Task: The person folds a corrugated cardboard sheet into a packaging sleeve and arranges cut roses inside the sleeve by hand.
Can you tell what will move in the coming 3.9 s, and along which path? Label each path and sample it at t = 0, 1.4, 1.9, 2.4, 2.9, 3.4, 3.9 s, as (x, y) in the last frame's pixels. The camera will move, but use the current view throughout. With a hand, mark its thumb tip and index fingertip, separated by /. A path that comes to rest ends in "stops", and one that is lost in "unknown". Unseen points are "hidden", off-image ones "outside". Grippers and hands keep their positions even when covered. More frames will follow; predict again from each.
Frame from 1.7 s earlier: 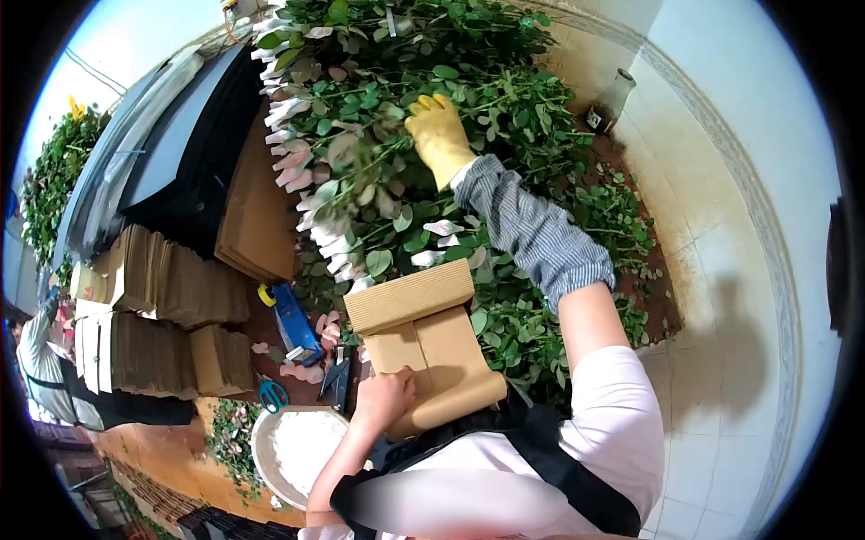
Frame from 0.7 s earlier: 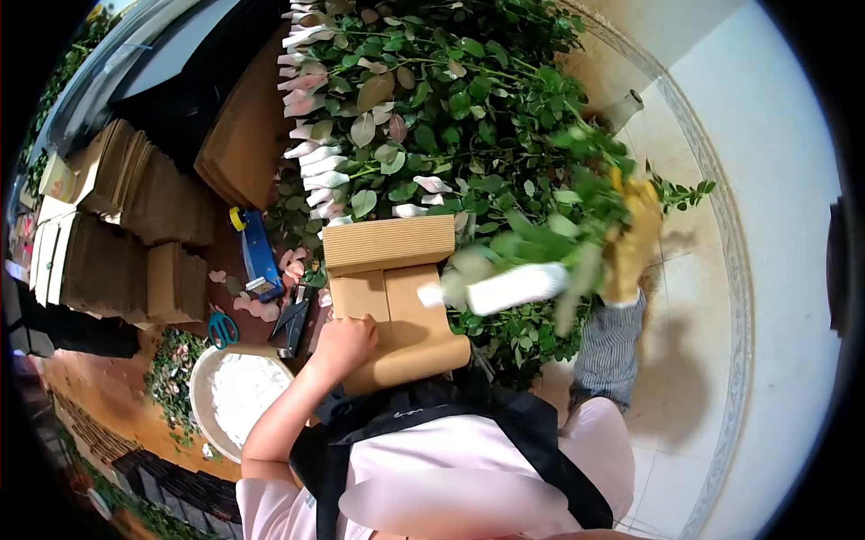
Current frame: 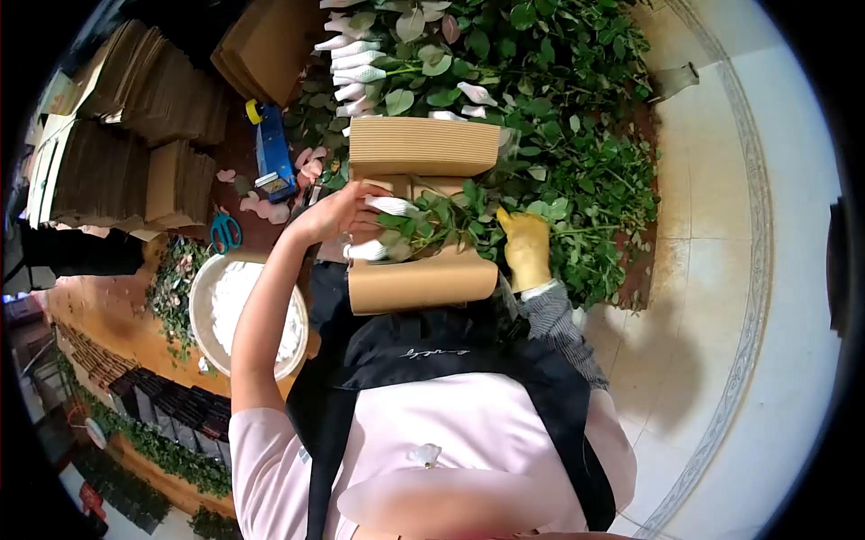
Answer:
bunch of leafy pink roses: (480, 227) (482, 228) (482, 255) (476, 248) (472, 255) stops
pair of leafy pink roses: hidden hidden hidden hidden outside (481, 43) (494, 234)
left hand: (359, 180)/(386, 194) (397, 247)/(393, 220) (380, 262)/(393, 245) (386, 263)/(395, 236) (379, 264)/(394, 250) (387, 257)/(394, 238) (373, 255)/(388, 239)
right hand: (512, 228)/(504, 213) (509, 221)/(508, 217) (628, 347)/(639, 343) (545, 223)/(545, 200) outside (520, 42)/(502, 35) (545, 249)/(532, 240)

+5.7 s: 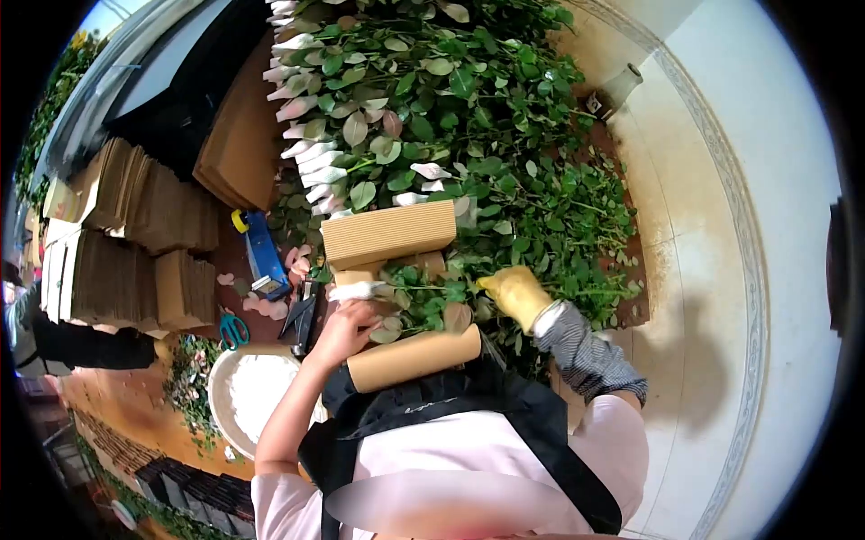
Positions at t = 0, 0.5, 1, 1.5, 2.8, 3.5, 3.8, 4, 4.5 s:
long-stemmed pink rose: hidden hidden (412, 43) (435, 68) (448, 278) (448, 278) (448, 278) hidden hidden
long-stemmed pink rose: hidden hidden hidden hidden hidden (501, 117) (503, 154) (447, 268) (395, 255)
left hand: (375, 327)/(375, 317) (374, 325)/(365, 313) (377, 327)/(373, 308) (378, 323)/(375, 291) (377, 324)/(377, 291) (377, 324)/(376, 292) (377, 322)/(374, 289) (380, 326)/(373, 297) (349, 310)/(369, 290)
right hand: (486, 286)/(485, 287) (503, 232)/(486, 201) (436, 46)/(436, 47) (511, 94)/(490, 75) (490, 181)/(482, 153) (525, 126)/(519, 127) (591, 199)/(585, 177) (527, 261)/(507, 251) (515, 287)/(502, 255)

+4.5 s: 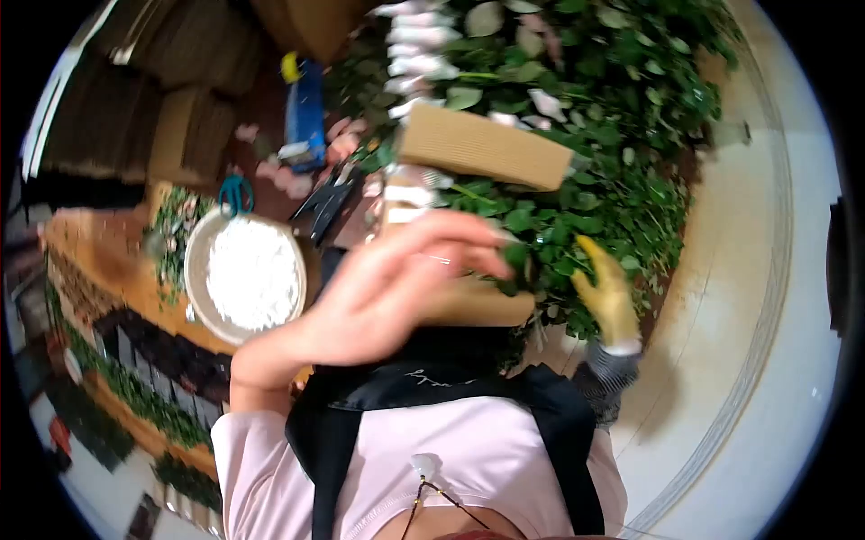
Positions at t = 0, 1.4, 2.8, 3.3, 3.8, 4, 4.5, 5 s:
white foam net sleeves: (412, 200) (412, 200) (391, 196) (382, 228) (255, 274) hidden hidden hidden
left hand: (459, 266)/(492, 244) (387, 234)/(376, 243) (395, 205)/(374, 200) (405, 198)/(397, 193) (251, 271)/(222, 259) (308, 241)/(308, 248) (390, 230)/(391, 221) (384, 236)/(390, 224)
right hand: (580, 274)/(585, 236) (449, 240)/(463, 239) (455, 213)/(464, 210) (456, 203)/(466, 208) (461, 206)/(462, 195) (445, 225)/(438, 205) (439, 243)/(442, 244) (430, 260)/(444, 249)

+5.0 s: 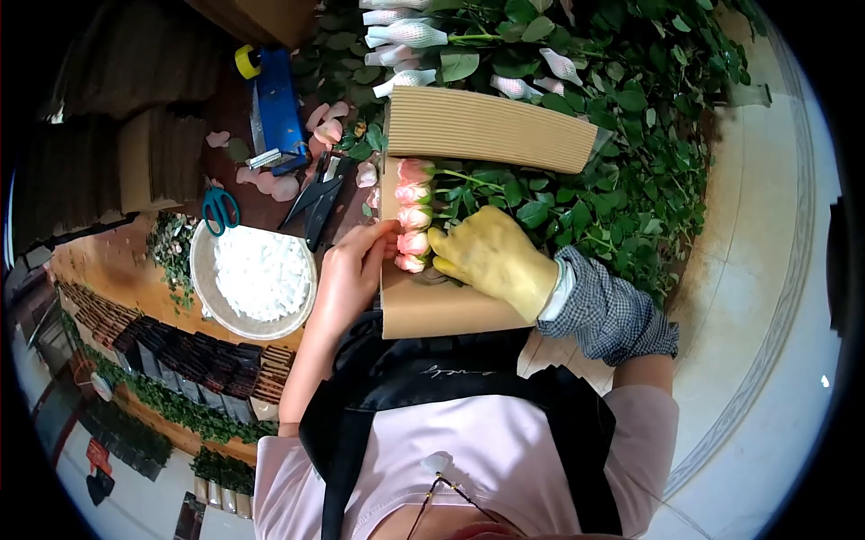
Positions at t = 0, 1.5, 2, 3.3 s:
left hand: (383, 242)/(388, 226) (454, 247)/(436, 242) (435, 232)/(433, 219) (159, 165)/(126, 161)
right hand: (438, 261)/(452, 247) (446, 203)/(434, 171) (560, 382)/(528, 357) (471, 239)/(444, 178)

